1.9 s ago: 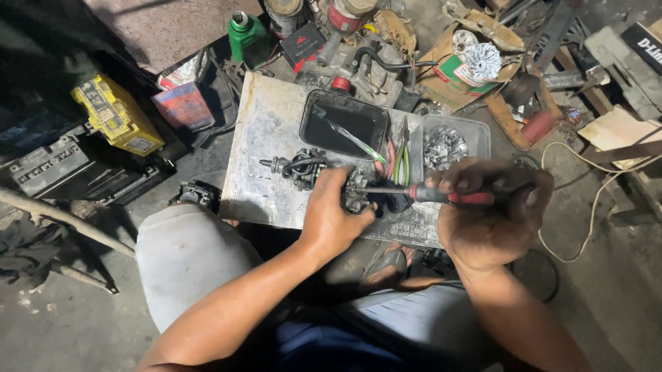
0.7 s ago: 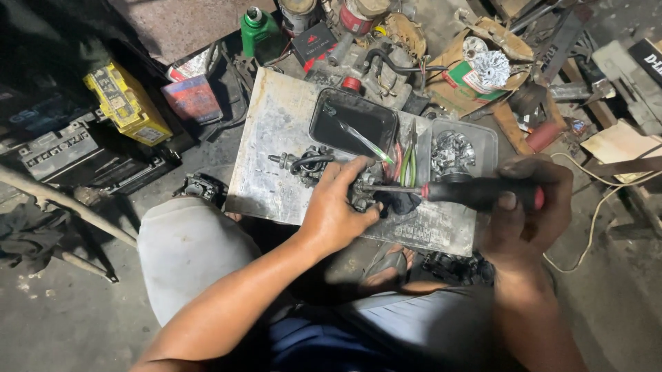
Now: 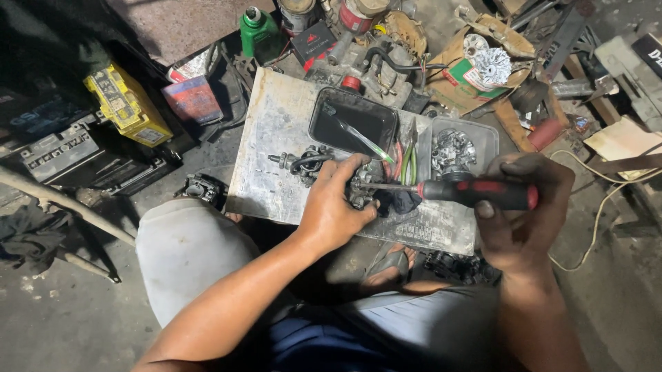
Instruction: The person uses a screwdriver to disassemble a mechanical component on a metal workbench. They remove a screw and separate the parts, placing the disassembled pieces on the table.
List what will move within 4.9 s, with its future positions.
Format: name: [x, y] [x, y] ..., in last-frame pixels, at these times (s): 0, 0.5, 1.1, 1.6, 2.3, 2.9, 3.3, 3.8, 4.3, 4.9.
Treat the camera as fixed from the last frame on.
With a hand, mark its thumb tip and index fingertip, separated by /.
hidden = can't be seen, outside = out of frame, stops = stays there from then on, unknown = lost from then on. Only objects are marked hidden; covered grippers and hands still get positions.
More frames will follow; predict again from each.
right hand: [486, 203]/[518, 172] [487, 208]/[512, 176] [482, 207]/[514, 175] [500, 193]/[524, 172] [488, 210]/[529, 173] [491, 208]/[525, 170] [492, 199]/[532, 171] [494, 198]/[530, 170] [507, 194]/[524, 169] [504, 191]/[519, 167]

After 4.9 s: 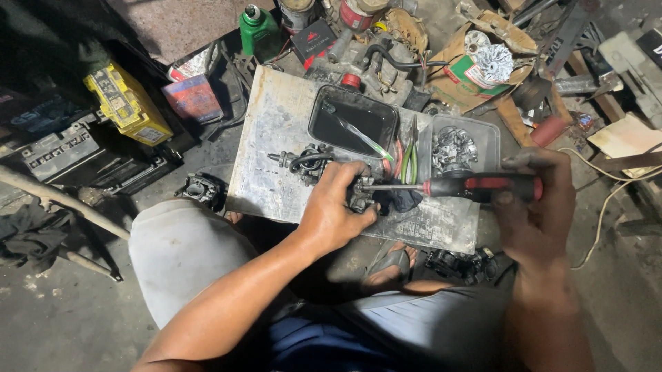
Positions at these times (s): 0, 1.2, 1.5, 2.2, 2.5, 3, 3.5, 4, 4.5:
right hand: [504, 189]/[520, 164] [497, 200]/[513, 168] [489, 191]/[512, 173] [490, 194]/[516, 167] [487, 202]/[514, 172] [489, 193]/[514, 170] [492, 197]/[510, 167] [489, 200]/[516, 163] [480, 207]/[517, 169]

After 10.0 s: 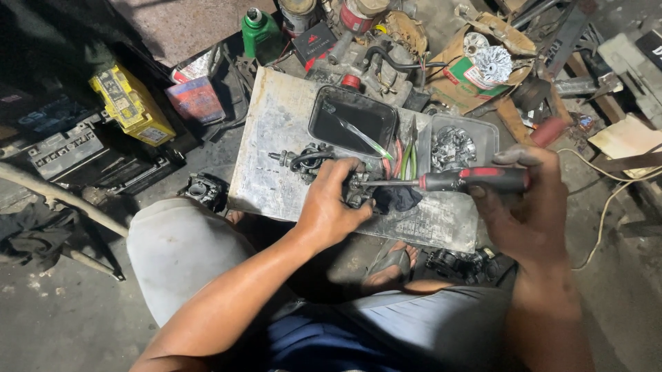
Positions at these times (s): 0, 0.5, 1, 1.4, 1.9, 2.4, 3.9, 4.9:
right hand: [479, 189]/[514, 159] [480, 191]/[499, 164] [476, 202]/[503, 161] [473, 204]/[512, 168] [473, 197]/[510, 164] [481, 192]/[506, 160] [481, 201]/[517, 171] [461, 209]/[487, 159]

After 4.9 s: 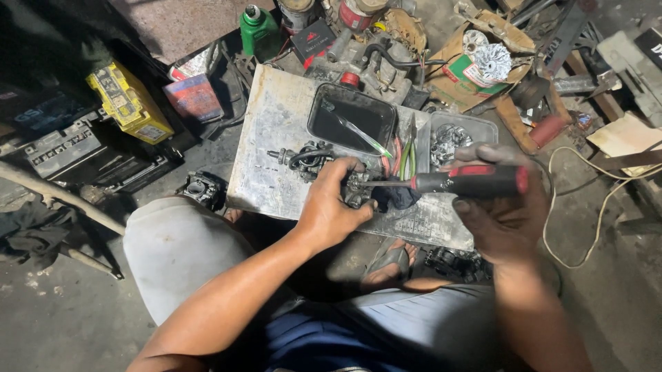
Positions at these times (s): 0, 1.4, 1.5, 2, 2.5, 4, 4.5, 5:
red and black screwdriver: [443, 183] [452, 182] [452, 182] [456, 187] [463, 194] [459, 196] [459, 196] [453, 196]
right hand: [460, 207]/[487, 157] [437, 197]/[466, 161] [437, 197]/[467, 161] [463, 199]/[503, 162] [493, 205]/[529, 180] [489, 206]/[525, 176] [479, 207]/[519, 177] [473, 211]/[505, 177]

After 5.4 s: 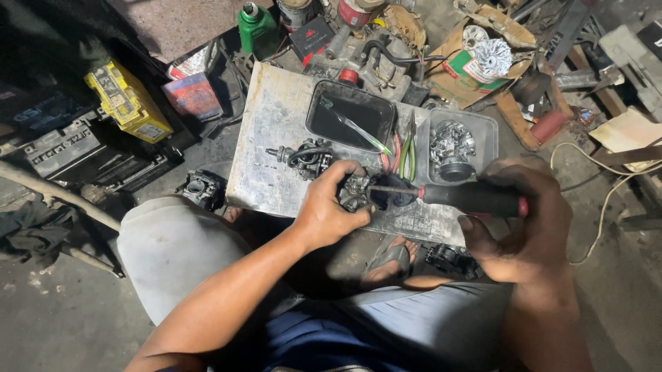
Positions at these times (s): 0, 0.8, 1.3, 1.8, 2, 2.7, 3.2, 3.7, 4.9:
red and black screwdriver: [449, 196] [450, 194] [451, 193] [451, 191] [451, 192] [454, 188] [443, 192] [445, 193] [433, 178]
small metal carburetor body: [354, 191] [353, 191] [353, 192] [354, 192] [355, 192] [352, 187] [350, 190] [344, 179] [332, 169]
left hand: [368, 209]/[362, 172] [369, 207]/[361, 172] [369, 208]/[363, 173] [368, 210]/[362, 170] [368, 211]/[362, 169] [373, 205]/[353, 159] [359, 182]/[350, 164] [355, 179]/[341, 159] [347, 170]/[336, 151]
right hand: [463, 222]/[500, 176] [469, 205]/[500, 174] [474, 209]/[507, 176] [473, 208]/[506, 173] [470, 205]/[509, 173] [474, 205]/[517, 169] [461, 208]/[498, 173] [474, 212]/[497, 185] [454, 194]/[495, 166]

